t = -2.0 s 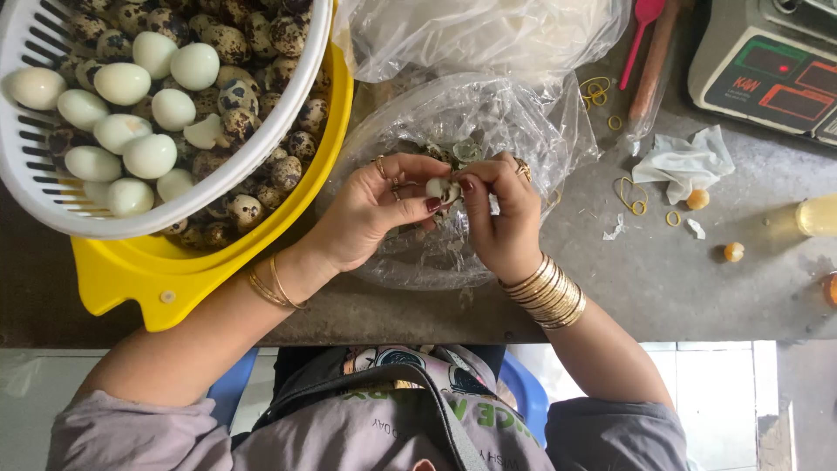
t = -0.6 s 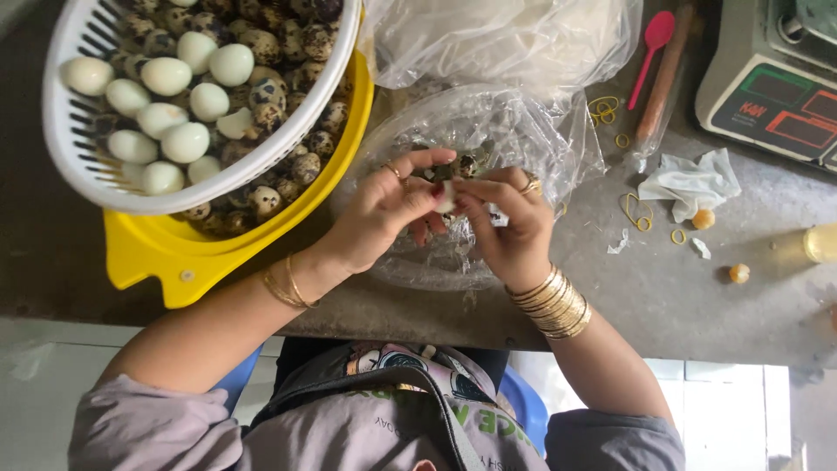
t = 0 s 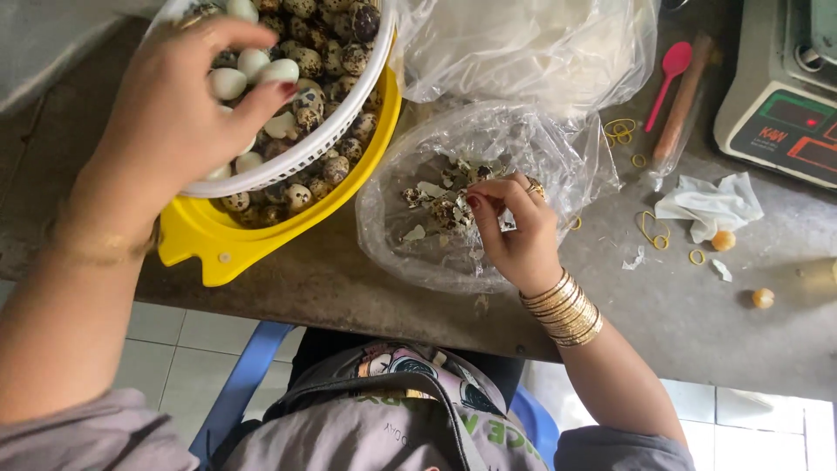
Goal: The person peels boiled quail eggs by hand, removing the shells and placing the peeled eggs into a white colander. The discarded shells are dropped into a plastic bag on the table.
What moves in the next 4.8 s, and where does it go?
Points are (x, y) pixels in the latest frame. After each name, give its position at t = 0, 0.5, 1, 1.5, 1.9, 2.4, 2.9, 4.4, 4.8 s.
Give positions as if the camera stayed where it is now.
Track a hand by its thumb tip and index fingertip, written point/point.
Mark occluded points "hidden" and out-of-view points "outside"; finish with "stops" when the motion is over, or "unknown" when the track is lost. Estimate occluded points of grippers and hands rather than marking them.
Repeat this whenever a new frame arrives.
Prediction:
quail egg: (252, 63) (321, 78) stops
quail egg: (365, 22) (360, 36) (467, 211) (471, 187) (469, 184) (472, 186) (474, 189) (462, 182) (468, 184)
left hand: (286, 88)/(270, 44) (358, 44)/(328, 26) (465, 223)/(472, 199) (456, 200)/(470, 174) (464, 196)/(468, 176) (470, 206)/(471, 175) (469, 209)/(470, 180) (464, 206)/(455, 174) (466, 204)/(467, 173)
right hand: (476, 196)/(474, 193) (501, 193)/(496, 189) (517, 206)/(514, 196) (491, 198)/(487, 189) (481, 192)/(479, 188) (511, 178)/(502, 178) (491, 183)/(478, 181) (477, 186)/(467, 169) (502, 181)/(489, 180)

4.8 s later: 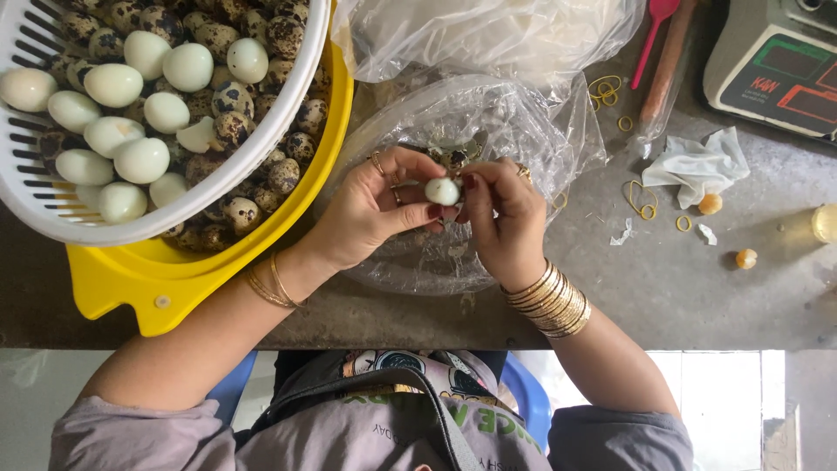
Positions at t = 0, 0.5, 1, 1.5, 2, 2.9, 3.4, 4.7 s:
quail egg: (442, 191) (437, 197) (441, 198) (436, 196) (428, 182) (425, 177) (423, 192) (217, 96)
left hand: (442, 211)/(439, 172) (441, 216)/(446, 166) (442, 216)/(436, 138) (451, 221)/(445, 162) (432, 195)/(433, 142) (423, 181)/(422, 152) (438, 209)/(441, 149) (221, 118)/(213, 91)
right hand: (481, 177)/(466, 177) (485, 165)/(474, 174) (463, 182)/(444, 182) (476, 184)/(453, 193) (510, 167)/(486, 171) (445, 199)/(460, 194) (444, 199)/(439, 185) (451, 196)/(457, 200)

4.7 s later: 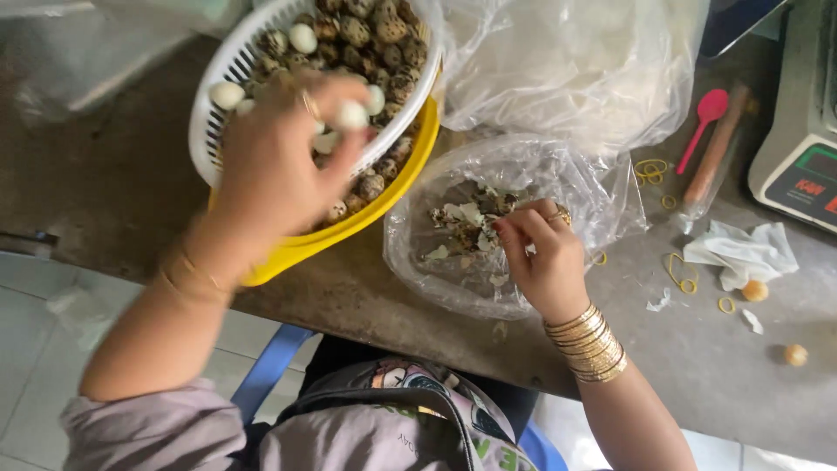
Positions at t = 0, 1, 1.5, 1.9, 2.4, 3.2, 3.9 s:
quail egg: (351, 116) (325, 114) stops
quail egg: hidden (450, 256) (489, 225) (497, 236) (491, 232) (486, 226) (486, 219)
left hand: (361, 123)/(364, 104) (446, 266)/(446, 261) (488, 232)/(491, 209) (493, 245)/(497, 226) (495, 244)/(491, 220) (489, 243)/(478, 216) (479, 217)/(484, 204)
right hand: (501, 222)/(506, 227) (509, 221)/(509, 215) (504, 224)/(502, 223) (523, 225)/(514, 229) (502, 231)/(499, 218) (495, 227)/(491, 211) (525, 211)/(509, 196)

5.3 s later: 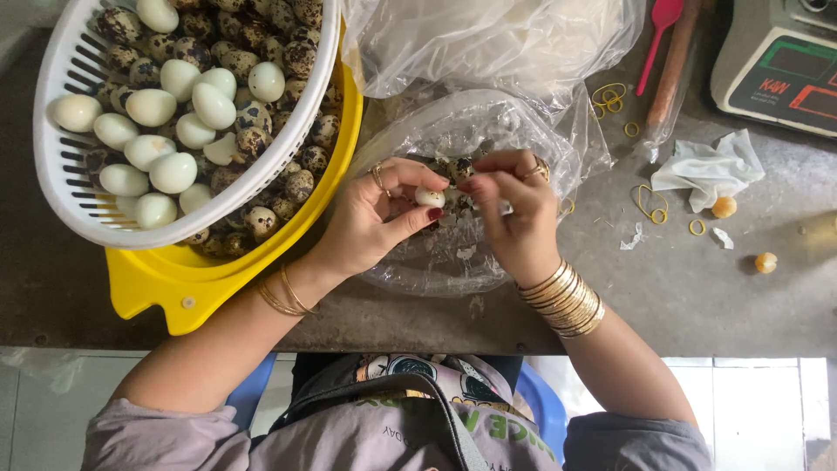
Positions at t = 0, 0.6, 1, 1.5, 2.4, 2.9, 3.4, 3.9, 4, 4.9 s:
quail egg: (430, 198) (434, 196) (430, 193) (429, 189) (223, 62) (244, 47) stops
quail egg: hidden hidden hidden hidden (245, 136) (232, 115) (445, 192) (443, 196) (447, 196) (454, 202)
left hand: (443, 211)/(443, 182) (443, 218)/(437, 163) (427, 200)/(428, 158) (433, 199)/(426, 159) (225, 93)/(218, 55) (239, 140)/(219, 86) (450, 201)/(457, 177) (441, 207)/(442, 182) stops
right hand: (478, 170)/(468, 181) (463, 191)/(454, 194) (506, 167)/(492, 176) (450, 202)/(453, 192) (458, 203)/(449, 176) (461, 205)/(454, 185) (457, 202)/(450, 179) (467, 197)/(458, 193) (467, 198)/(460, 196) (470, 189)/(456, 184)

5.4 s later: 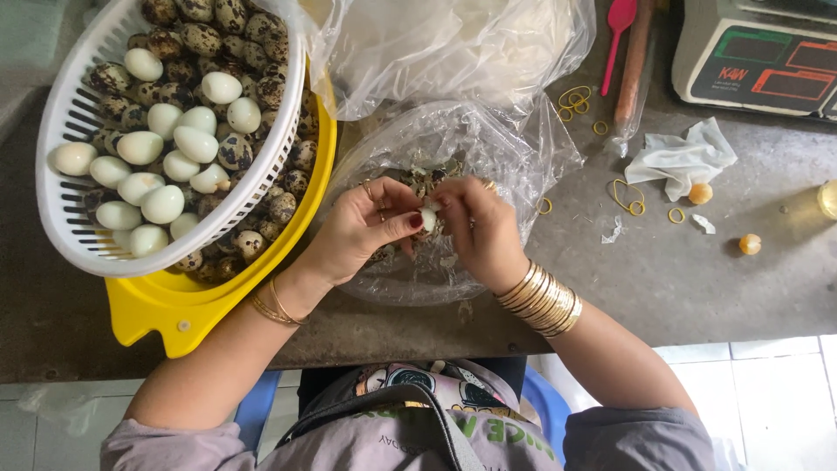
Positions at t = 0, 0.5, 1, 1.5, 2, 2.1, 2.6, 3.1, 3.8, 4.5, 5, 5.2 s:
quail egg: (426, 218) (419, 198) (423, 208) (419, 207) (417, 199) (412, 198) (419, 209) (413, 202) (417, 214) (416, 204) (428, 199) (412, 201)
left hand: (422, 219)/(421, 202) (420, 211)/(412, 188) (420, 217)/(422, 181) (426, 223)/(410, 196) (426, 215)/(422, 177) (421, 218)/(410, 179) (429, 230)/(415, 194) (413, 210)/(419, 178) (415, 213)/(421, 192) (415, 205)/(415, 187) (413, 207)/(414, 180) (418, 206)/(422, 186)
right hand: (446, 196)/(435, 194) (422, 207)/(420, 189) (471, 176)/(454, 176) (436, 196)/(427, 192) (463, 179)/(449, 198) (441, 186)/(434, 183) (443, 197)/(430, 197) (454, 179)/(437, 168) (449, 190)/(433, 193) (436, 196)/(421, 185) (461, 183)/(445, 184) (442, 196)/(431, 197)

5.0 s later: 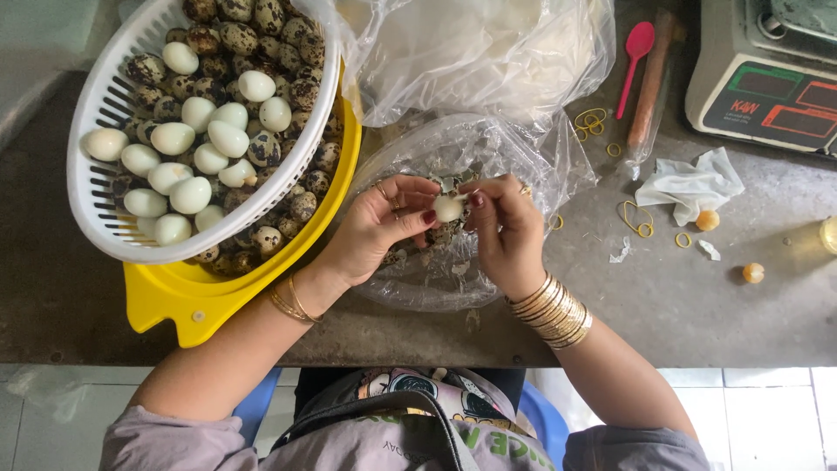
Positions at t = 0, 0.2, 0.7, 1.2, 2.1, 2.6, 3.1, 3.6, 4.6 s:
quail egg: (446, 208) (430, 209) (422, 230) (262, 175) stops
quail egg: (146, 68) (146, 68) (146, 68) (141, 60) (439, 210) (437, 222) (433, 219) (429, 214) (431, 211)
left hand: (434, 215)/(436, 189) (439, 214)/(443, 195) (428, 246)/(435, 215) (136, 70)/(155, 50) (443, 220)/(443, 193) (445, 237)/(443, 206) (439, 232)/(435, 205) (441, 227)/(430, 198) (432, 210)/(429, 194)
right hand: (483, 195)/(467, 195) (462, 206)/(452, 207) (466, 200)/(451, 174) (445, 222)/(449, 219) (459, 217)/(457, 209) (455, 213)/(453, 213) (441, 212)/(433, 195) (459, 200)/(447, 194) (438, 223)/(439, 194)

